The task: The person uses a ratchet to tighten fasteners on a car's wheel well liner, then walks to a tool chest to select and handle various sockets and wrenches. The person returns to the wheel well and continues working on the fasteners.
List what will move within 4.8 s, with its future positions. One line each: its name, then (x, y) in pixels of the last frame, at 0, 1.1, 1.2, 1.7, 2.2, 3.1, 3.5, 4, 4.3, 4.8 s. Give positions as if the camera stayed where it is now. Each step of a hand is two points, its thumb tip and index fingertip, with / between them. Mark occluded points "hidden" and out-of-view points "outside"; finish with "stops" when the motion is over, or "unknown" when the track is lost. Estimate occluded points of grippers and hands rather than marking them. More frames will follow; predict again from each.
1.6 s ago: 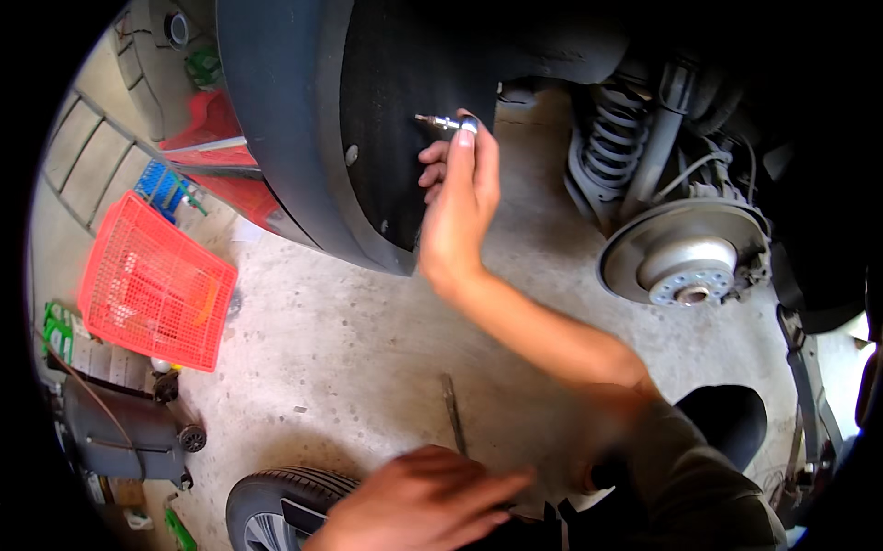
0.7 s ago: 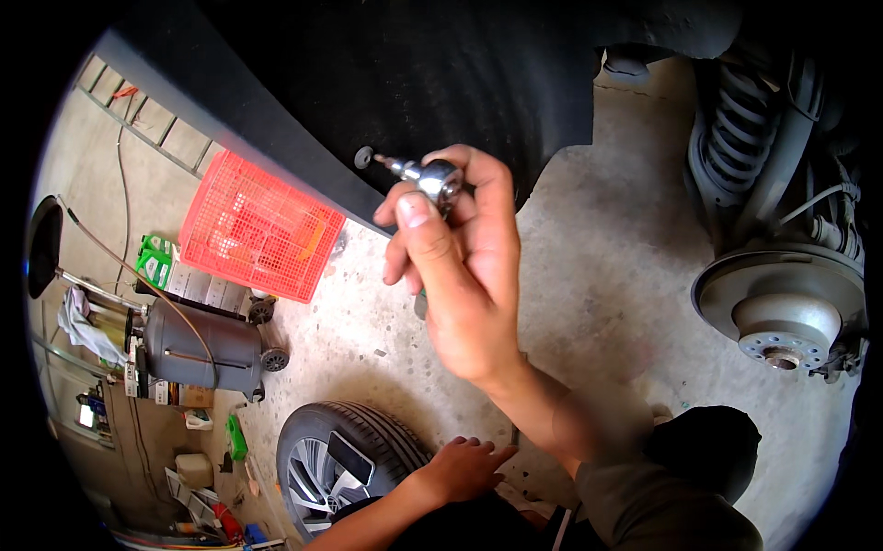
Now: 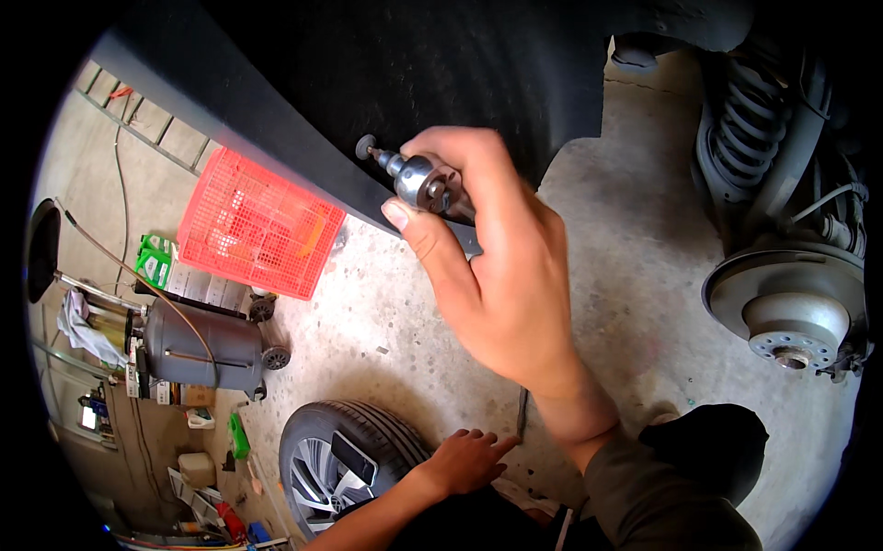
ratchet wrench with green handle: (436, 196) (443, 166) (455, 88) (431, 243) (411, 195) (433, 224) (455, 179) (430, 240) (439, 168) (446, 131)
left hand: (502, 466)/(514, 437) (499, 464)/(510, 436) (499, 464)/(510, 435) (501, 467)/(512, 439) (502, 457)/(514, 429) (514, 454)/(528, 428) (520, 452)/(537, 427) (539, 443)/(563, 413) (532, 454)/(554, 423) (528, 466)/(539, 433)
right hand: (400, 207)/(417, 157) (439, 185)/(433, 143) (437, 154)/(418, 133) (395, 185)/(418, 181) (426, 183)/(427, 167) (396, 159)/(387, 191) (408, 175)/(414, 156) (370, 165)/(386, 201) (391, 168)/(414, 167) (392, 175)/(409, 141)

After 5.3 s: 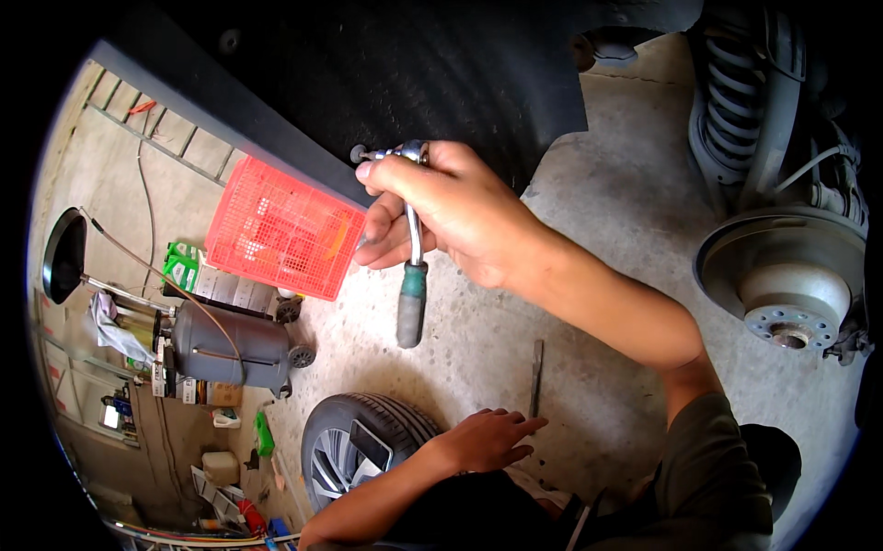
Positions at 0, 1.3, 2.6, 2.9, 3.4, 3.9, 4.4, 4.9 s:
ratchet wrench with green handle: (415, 234) (418, 168) (509, 192) (481, 242) (471, 256) (484, 203) (485, 211) (340, 51)
left hand: (531, 449)/(545, 420) (512, 466)/(525, 436) (511, 453)/(524, 425) (514, 456)/(526, 429) (514, 454)/(527, 428) (515, 453)/(527, 426) (521, 440)/(532, 414) (517, 437)/(528, 413)
right hand: (375, 165)/(376, 195) (365, 180)/(399, 191) (465, 189)/(480, 204) (468, 190)/(464, 215) (466, 191)/(458, 218) (455, 198)/(467, 209) (465, 206)/(484, 202) (281, 65)/(320, 38)

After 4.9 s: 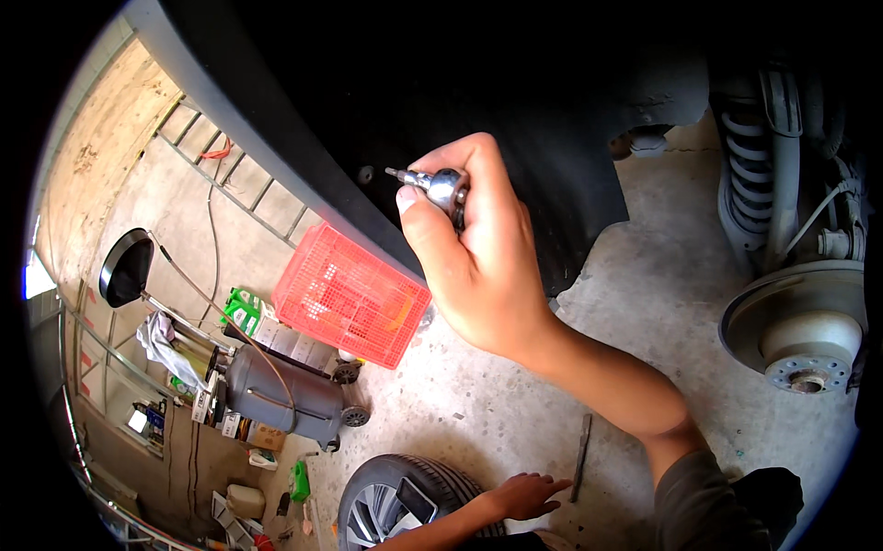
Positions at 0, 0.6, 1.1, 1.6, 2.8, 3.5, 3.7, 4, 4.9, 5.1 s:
ratchet wrench with green handle: (447, 196) (420, 210) (412, 198) hidden outside hidden hidden hidden hidden hidden
black smartphone: (417, 501) (417, 501) (417, 501) (417, 501) outside hidden hidden hidden hidden hidden
left hand: (557, 503)/(570, 482) (548, 514)/(561, 492) (544, 512)/(556, 489) (415, 483)/(400, 467) outside unknown
right hand: (405, 199)/(432, 183) (388, 206)/(412, 194) (382, 206)/(408, 183) (483, 328)/(484, 311) outside unknown

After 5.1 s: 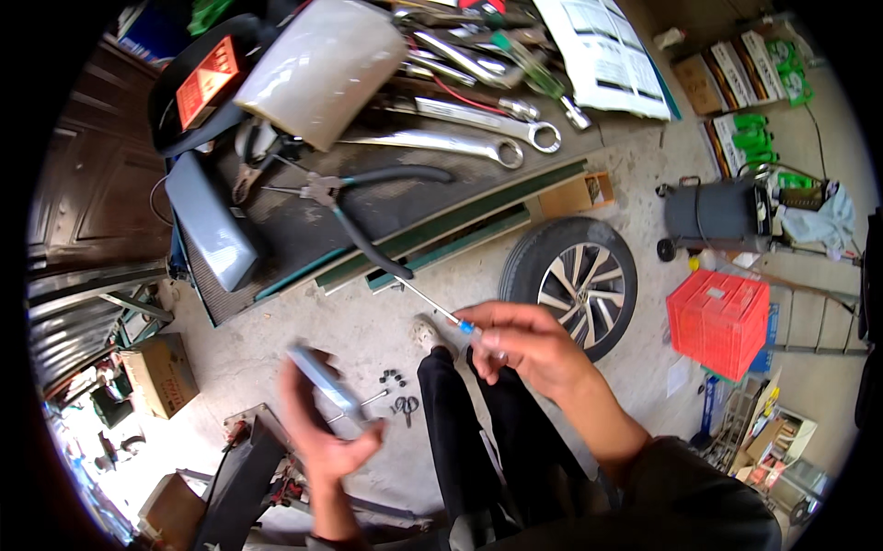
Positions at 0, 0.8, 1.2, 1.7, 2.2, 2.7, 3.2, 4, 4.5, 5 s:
black smartphone: (327, 386) (191, 206) (181, 213) (162, 218) (205, 228) stops
small screwdriver with clear and blue handle: (461, 324) (492, 227) (489, 224) (489, 221) (483, 232) (533, 245) (458, 106) stops
snap-ring pliers with dark handles: (342, 198) (342, 198) (342, 198) (342, 198) (342, 198) (342, 198) (342, 198) (342, 198) (342, 198) (376, 246)
left hand: (373, 416)/(292, 347) (181, 263)/(199, 146) (151, 293)/(116, 266) (150, 306)/(140, 278) (345, 386)/(321, 372) (239, 364)/(215, 358) (239, 327)/(254, 302) (304, 286)/(299, 288) (317, 297)/(311, 305) (300, 298)/(298, 296)
right hand: (485, 335)/(455, 318) (487, 237)/(476, 245) (487, 234)/(475, 251) (485, 224)/(471, 242) (479, 236)/(462, 242) (520, 258)/(501, 243) (467, 173)/(475, 119) (491, 257)/(491, 234) (363, 305)/(357, 223) (401, 282)/(403, 226)

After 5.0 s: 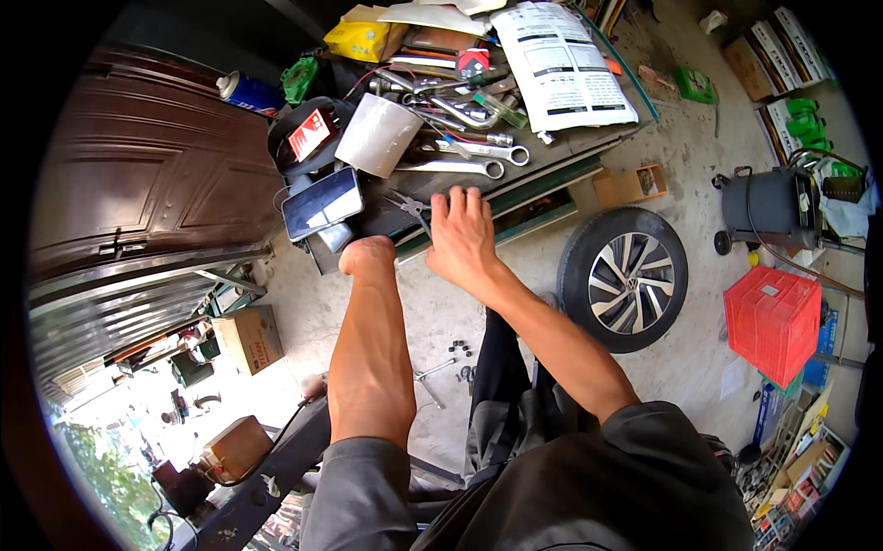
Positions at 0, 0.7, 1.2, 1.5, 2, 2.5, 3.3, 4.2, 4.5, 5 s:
snap-ring pliers with dark handles: (419, 212) (465, 238) (527, 233) (499, 235) (506, 232) (505, 231) (496, 235) (522, 234) (524, 233) (529, 241)
left hand: (381, 255)/(380, 255) (369, 246)/(354, 253) (345, 239)/(367, 240) (320, 249)/(342, 247) (325, 255)/(342, 252) (333, 256)/(344, 252) (353, 256)/(368, 246) (514, 227)/(532, 227) (514, 230)/(538, 227) (523, 238)/(537, 233)
right hand: (442, 239)/(442, 204) (506, 255)/(494, 238) (506, 257)/(495, 238) (499, 253)/(492, 251) (512, 251)/(490, 235) (510, 255)/(494, 239) (498, 262)/(482, 246) (535, 265)/(522, 260) (540, 267)/(517, 249) (547, 277)/(538, 254)

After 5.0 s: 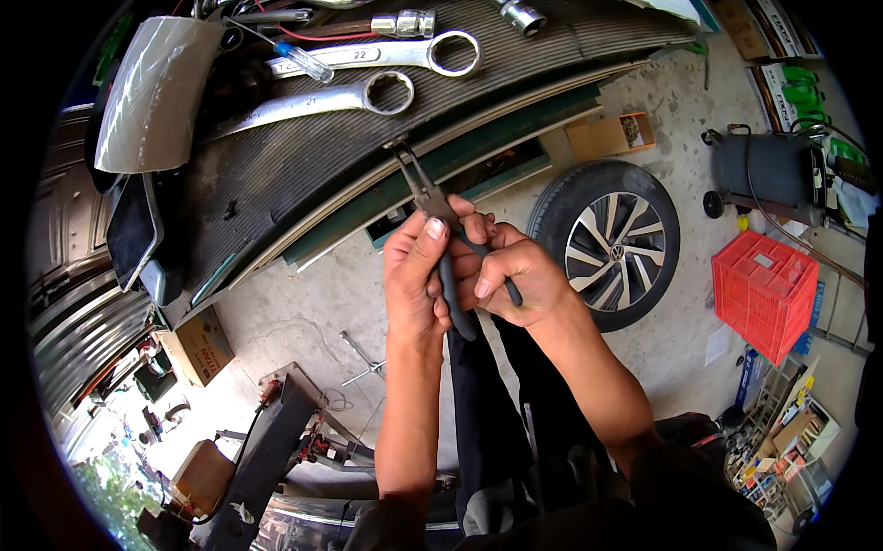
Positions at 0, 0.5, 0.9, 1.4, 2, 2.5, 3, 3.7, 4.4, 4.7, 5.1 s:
snap-ring pliers with dark handles: (444, 223) (448, 86) hidden hidden hidden hidden hidden hidden hidden hidden hidden
green tool chest drawer of sockets: (421, 145) (385, 179) (427, 196) (463, 281) (461, 292) (458, 273) (438, 259) (414, 241) stops
left hand: (435, 215)/(465, 202) (316, 211)/(326, 196) (362, 255)/(359, 247) (446, 386)/(449, 378) (451, 386)/(454, 380) (453, 390)/(457, 383) (459, 393)/(463, 390) (476, 402)/(480, 391) (481, 403)/(492, 393) (491, 405)/(500, 392) (509, 403)/(512, 392)
right hand: (488, 283)/(470, 241) (432, 85)/(435, 64) (473, 211)/(466, 178) (605, 339)/(601, 330) (553, 338)/(553, 328) (553, 339)/(554, 335) (554, 311)/(555, 309) (563, 303)/(565, 298) (568, 301)/(572, 297) (575, 299)/(578, 298) (581, 302)/(584, 294)

